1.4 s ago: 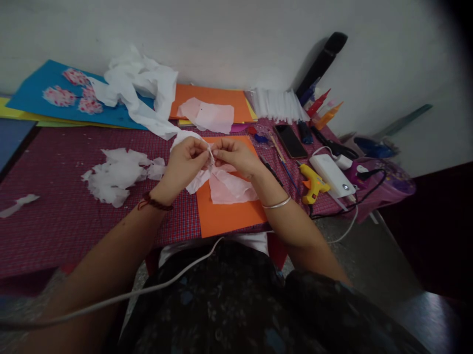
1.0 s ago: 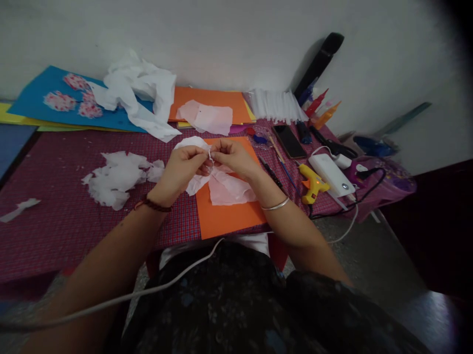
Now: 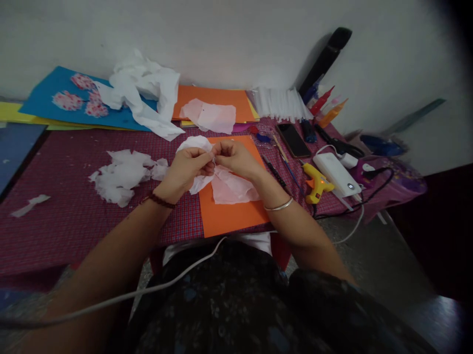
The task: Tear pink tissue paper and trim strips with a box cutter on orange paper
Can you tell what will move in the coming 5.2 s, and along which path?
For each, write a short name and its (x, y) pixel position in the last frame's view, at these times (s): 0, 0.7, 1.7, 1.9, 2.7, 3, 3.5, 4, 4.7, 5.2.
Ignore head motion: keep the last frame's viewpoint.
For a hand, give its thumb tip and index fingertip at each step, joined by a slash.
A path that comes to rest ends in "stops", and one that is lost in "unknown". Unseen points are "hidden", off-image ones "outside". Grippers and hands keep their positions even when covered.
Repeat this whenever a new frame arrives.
left hand: (216, 152)/(210, 161) (210, 162)/(208, 157) (208, 159)/(207, 155) (212, 157)/(211, 160) (210, 161)/(210, 161) (209, 160)/(209, 160) (208, 163)/(211, 162) (211, 159)/(213, 161) (213, 157)/(211, 159) (210, 162)/(212, 162)

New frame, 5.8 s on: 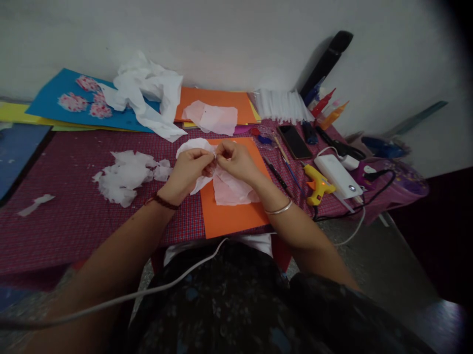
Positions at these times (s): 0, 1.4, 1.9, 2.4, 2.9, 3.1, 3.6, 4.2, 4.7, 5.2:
right hand: (218, 158)/(219, 159) (216, 160)/(217, 160) (217, 161)/(220, 161) (216, 162)/(217, 162) (219, 163)/(219, 165) (217, 164)/(219, 165) (217, 162)/(217, 161) (216, 156)/(216, 159) (227, 158)/(224, 157) (220, 162)/(214, 154)

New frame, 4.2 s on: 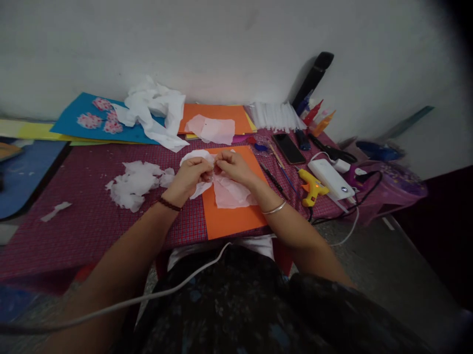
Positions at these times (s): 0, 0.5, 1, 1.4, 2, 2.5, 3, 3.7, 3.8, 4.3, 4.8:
left hand: (212, 169)/(210, 171) (209, 166)/(205, 168) (212, 171)/(212, 173) (211, 171)/(212, 173) (210, 170)/(210, 171) (214, 176)/(213, 178) (213, 175)/(213, 177) (213, 174)/(213, 177) (213, 173)/(212, 177) (213, 173)/(213, 177) (213, 176)/(211, 181)
right hand: (216, 164)/(216, 166) (227, 166)/(223, 164) (220, 169)/(214, 162) stops

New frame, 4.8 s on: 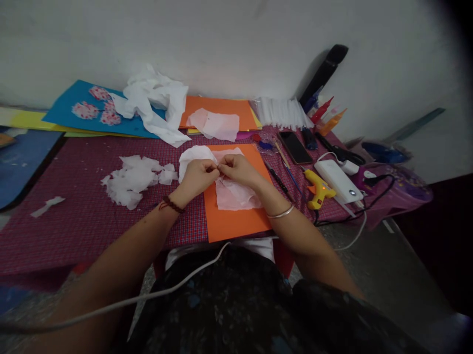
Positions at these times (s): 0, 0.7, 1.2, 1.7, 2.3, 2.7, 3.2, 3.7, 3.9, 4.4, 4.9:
pale pink tissue paper sheet: (199, 163) (203, 164) (208, 162) (207, 160) (211, 165) (214, 166) (215, 162) (214, 157) (218, 164) (216, 173) (225, 178)
left hand: (215, 174)/(213, 179) (213, 168)/(211, 171) (203, 147)/(202, 151) (199, 147)/(204, 154) (209, 152)/(206, 155) (209, 157)/(209, 147) (186, 137)/(185, 138) (211, 146)/(207, 143) (213, 151)/(211, 148) (213, 151)/(210, 159) (225, 149)/(218, 166)
right hand: (219, 168)/(221, 172) (224, 162)/(225, 163) (225, 154)/(228, 156) (223, 155)/(224, 157) (216, 157)/(226, 159) (221, 156)/(226, 155) (229, 153)/(230, 147) (229, 150)/(228, 142) (223, 148)/(224, 148) (219, 146)/(225, 158) (213, 150)/(222, 163)

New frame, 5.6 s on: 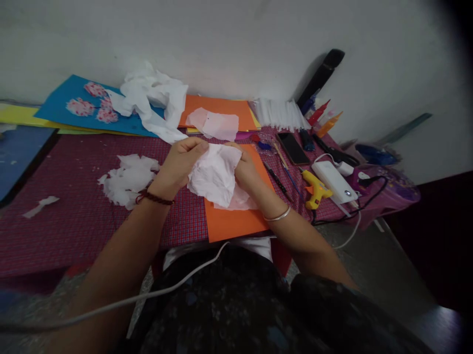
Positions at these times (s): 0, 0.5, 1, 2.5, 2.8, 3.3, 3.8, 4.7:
pale pink tissue paper sheet: (215, 173) (220, 167) (220, 163) (220, 167) (222, 169) (218, 172) stops
left hand: (212, 143)/(205, 151) (221, 163)/(217, 141) (215, 154)/(209, 129) (210, 159)/(211, 159) (217, 156)/(217, 159) (211, 157)/(212, 162) (210, 159)/(209, 163) (212, 157)/(213, 159)
right hand: (218, 154)/(222, 155) (219, 148)/(223, 151) (222, 144)/(226, 151) (221, 152)/(223, 153) (221, 153)/(219, 154) (217, 156)/(215, 159) (217, 159)/(212, 160) (216, 155)/(212, 156)

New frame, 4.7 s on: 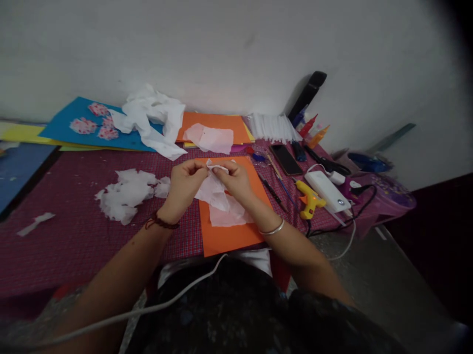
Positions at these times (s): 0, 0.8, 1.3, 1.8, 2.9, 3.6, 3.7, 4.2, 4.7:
pale pink tissue paper sheet: (213, 187) (212, 187) (213, 179) (208, 171) (199, 176) (200, 175) (199, 176) (200, 185) (200, 188)
left hand: (207, 169)/(207, 172) (208, 170)/(207, 172) (182, 145)/(192, 154) (196, 151)/(195, 159) (214, 181)/(215, 157) (212, 180)/(213, 166) (214, 179)/(214, 175) (212, 172)/(207, 170) (208, 174)/(206, 174)
right hand: (210, 168)/(207, 169) (211, 168)/(210, 169) (226, 157)/(231, 158) (222, 161)/(225, 159) (205, 165)/(214, 173) (209, 166)/(218, 178) (208, 169)/(218, 175) (208, 172)/(213, 172) (208, 172)/(212, 173)

